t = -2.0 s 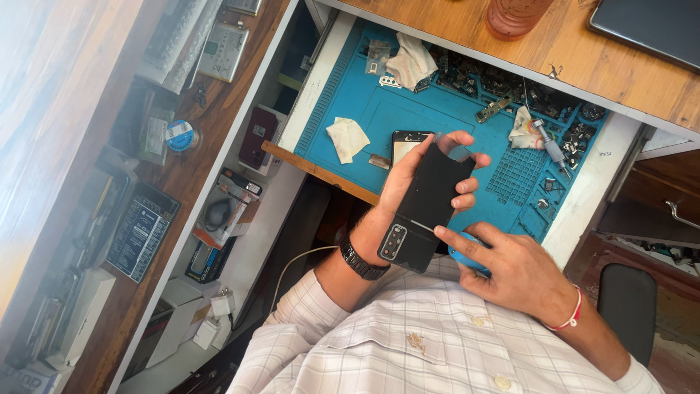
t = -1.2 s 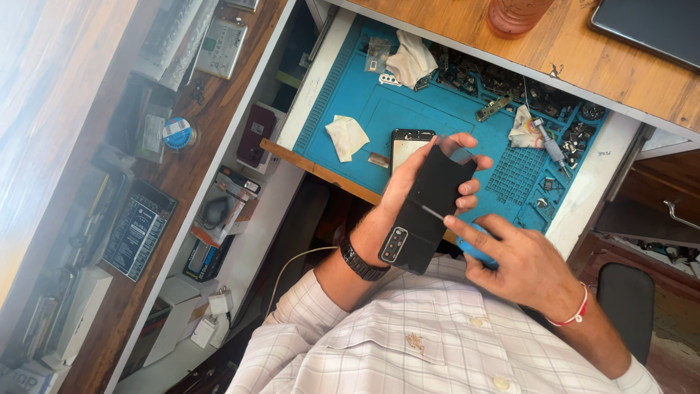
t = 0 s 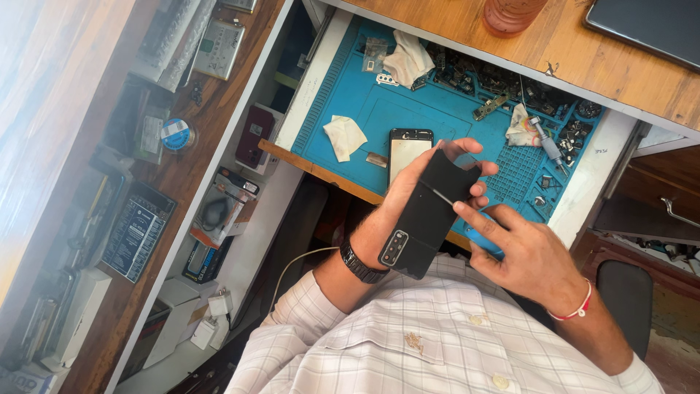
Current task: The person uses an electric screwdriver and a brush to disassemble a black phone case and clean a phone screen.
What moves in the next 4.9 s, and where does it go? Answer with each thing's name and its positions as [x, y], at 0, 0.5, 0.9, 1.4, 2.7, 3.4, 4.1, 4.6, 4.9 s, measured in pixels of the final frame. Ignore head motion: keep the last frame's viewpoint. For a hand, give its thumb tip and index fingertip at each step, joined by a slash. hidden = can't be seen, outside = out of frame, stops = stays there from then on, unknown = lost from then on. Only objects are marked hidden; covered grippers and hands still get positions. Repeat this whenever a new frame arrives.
black phone back cover: [430, 212] [428, 214] [430, 215] [432, 216] [436, 216] [428, 211] [470, 151] [421, 114] [415, 107]
blue electric screwdriver: [482, 233] [483, 233] [485, 235] [486, 231] [493, 227] [517, 242] [515, 236] [482, 251] [478, 252]
left hand: [440, 139]/[473, 150] [438, 141]/[475, 149] [441, 142]/[474, 154] [445, 148]/[479, 154] [450, 149]/[482, 159] [427, 138]/[463, 133] [417, 125]/[493, 130] [371, 105]/[446, 101] [362, 103]/[439, 95]
right hand: [477, 250]/[459, 204] [477, 249]/[460, 202] [479, 251]/[460, 205] [477, 246]/[462, 198] [484, 237]/[473, 190] [497, 234]/[507, 187] [501, 235]/[489, 184] [467, 262]/[468, 208] [465, 262]/[464, 210]

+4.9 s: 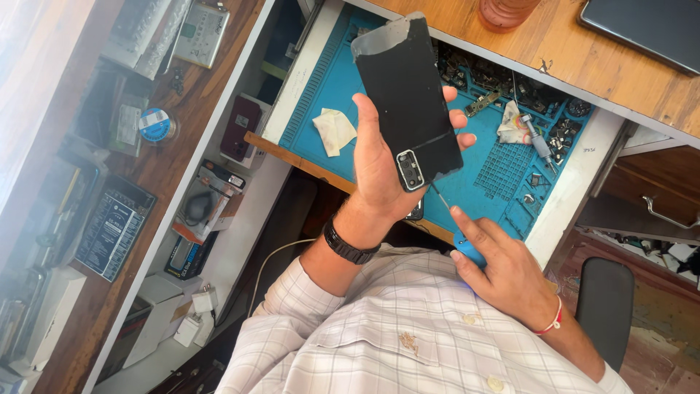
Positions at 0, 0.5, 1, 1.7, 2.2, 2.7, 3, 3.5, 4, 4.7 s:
black phone back cover: [408, 101] [410, 101] [413, 110] [416, 103] [418, 114] [423, 110] [415, 100] [412, 95] [412, 95] [418, 93]
blue electric screwdriver: [469, 247] [470, 246] [478, 242] [477, 245] [493, 239] [493, 243] [494, 246] [491, 242] stops
left hand: [354, 95]/[433, 88] [370, 96]/[441, 88] [434, 157]/[431, 81] [440, 145]/[429, 71] [453, 165]/[464, 118] [459, 162]/[470, 117] [455, 154]/[467, 106] [450, 153]/[468, 105] [450, 153]/[467, 107] [450, 157]/[474, 107]
right hand: [456, 258]/[456, 205] [455, 257]/[456, 205] [465, 251]/[472, 197] [462, 256]/[462, 206] [478, 240]/[487, 188] [479, 249]/[487, 196] [480, 253]/[488, 201] [479, 247]/[484, 197] [474, 247]/[474, 201] [476, 246]/[474, 201]

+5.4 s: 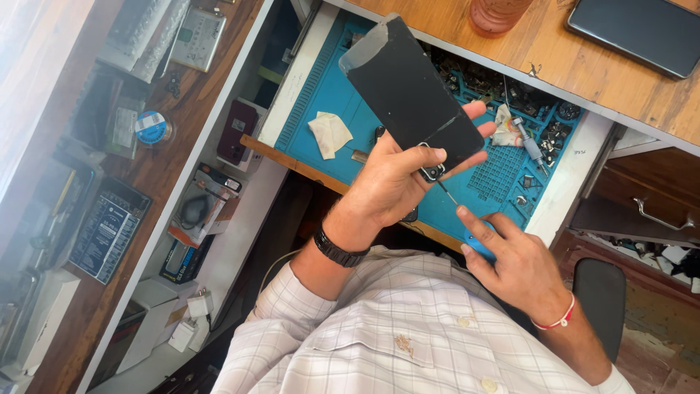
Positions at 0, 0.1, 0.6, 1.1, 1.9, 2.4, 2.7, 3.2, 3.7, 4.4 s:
black phone back cover: [411, 96] [409, 96] [417, 99] [416, 99] [422, 100] [420, 101] [420, 107] [427, 116] [440, 138] [439, 144]
blue electric screwdriver: [480, 242] [478, 243] [479, 240] [477, 241] [474, 240] [474, 245] [481, 243] [509, 233] [500, 234] [500, 233]
left hand: [442, 156]/[463, 109] [441, 156]/[463, 107] [448, 158]/[474, 108] [450, 155]/[470, 107] [457, 154]/[478, 105] [448, 132]/[474, 107] [411, 110]/[477, 120] [449, 157]/[468, 129] [433, 174]/[462, 152] [431, 174]/[460, 163]
right hand: [465, 250]/[461, 208] [463, 252]/[459, 209] [466, 245]/[464, 205] [463, 246]/[462, 205] [460, 247]/[457, 203] [459, 250]/[461, 202] [468, 253]/[474, 196] [495, 241]/[511, 184] [487, 246]/[480, 198] [488, 247]/[478, 199]

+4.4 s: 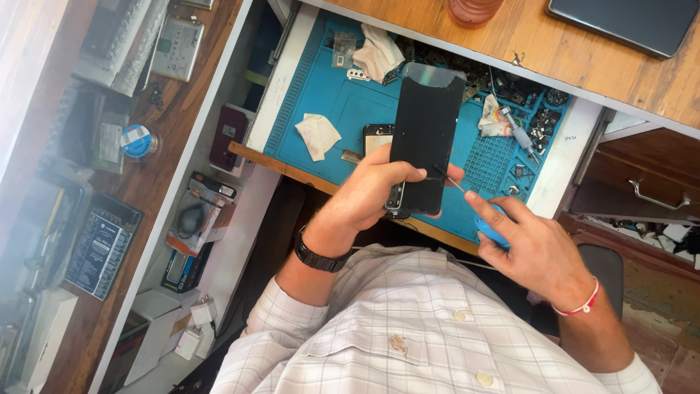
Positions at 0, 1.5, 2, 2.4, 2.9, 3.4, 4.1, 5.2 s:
black phone back cover: [424, 140] [427, 145] [424, 145] [425, 144] [426, 148] [431, 152] [394, 146] [453, 189]
blue electric screwdriver: [492, 227] [496, 223] [499, 226] [497, 227] [498, 222] [500, 217] [497, 243] [477, 264]
left hand: [417, 172]/[447, 159] [416, 180]/[448, 156] [419, 179]/[449, 153] [419, 180]/[450, 154] [420, 183]/[453, 153] [421, 189]/[457, 157] [394, 132]/[428, 158] [447, 143]/[454, 148]
right hand: [482, 242]/[469, 193] [483, 235]/[473, 187] [486, 240]/[477, 191] [485, 242]/[475, 191] [486, 232]/[478, 183] [487, 226]/[482, 177] [487, 227]/[492, 170] [471, 242]/[458, 204]

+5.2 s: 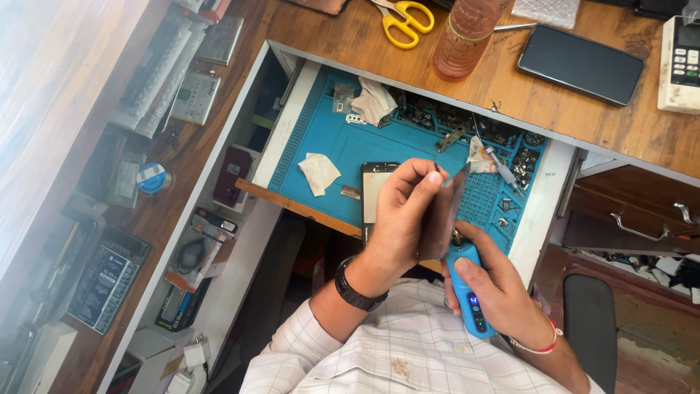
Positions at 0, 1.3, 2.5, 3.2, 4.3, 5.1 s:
black phone back cover: [442, 213] [470, 203] [407, 189] [406, 188] [405, 190] [425, 184]
blue electric screwdriver: [468, 285] [480, 304] [485, 251] [482, 253] [477, 261] [470, 264]
left hand: [434, 173]/[441, 178] [457, 164]/[510, 183] [404, 190]/[433, 180] [404, 189]/[434, 181] [399, 181]/[433, 187] [422, 173]/[456, 178]
right hand: [462, 263]/[448, 229] [468, 270]/[455, 254] [474, 264]/[461, 218] [471, 268]/[453, 220] [470, 275]/[450, 235] [455, 261]/[443, 224]

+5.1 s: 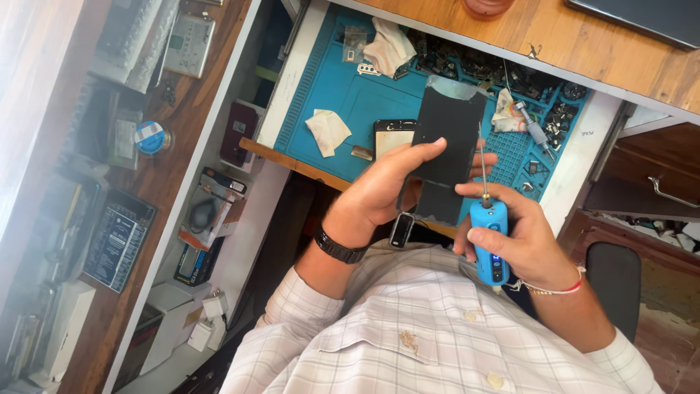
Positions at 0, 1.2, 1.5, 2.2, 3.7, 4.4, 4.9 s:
black phone back cover: [444, 150] [499, 144] [502, 143] [492, 147] [426, 185] [413, 200] [416, 202]
blue electric screwdriver: [490, 238] [523, 216] [519, 219] [507, 224] [518, 226] [491, 225] [493, 226]
left hand: [442, 137]/[481, 142] [454, 202]/[433, 125] [449, 181]/[449, 143] [450, 176]/[458, 177] [427, 148]/[442, 103] [415, 170]/[441, 125] [416, 169]/[446, 128]
right hand: [473, 234]/[462, 193] [495, 220]/[502, 189] [491, 224]/[503, 192] [481, 231]/[491, 198] [502, 229]/[521, 169] [478, 238]/[471, 187] [481, 236]/[477, 187]

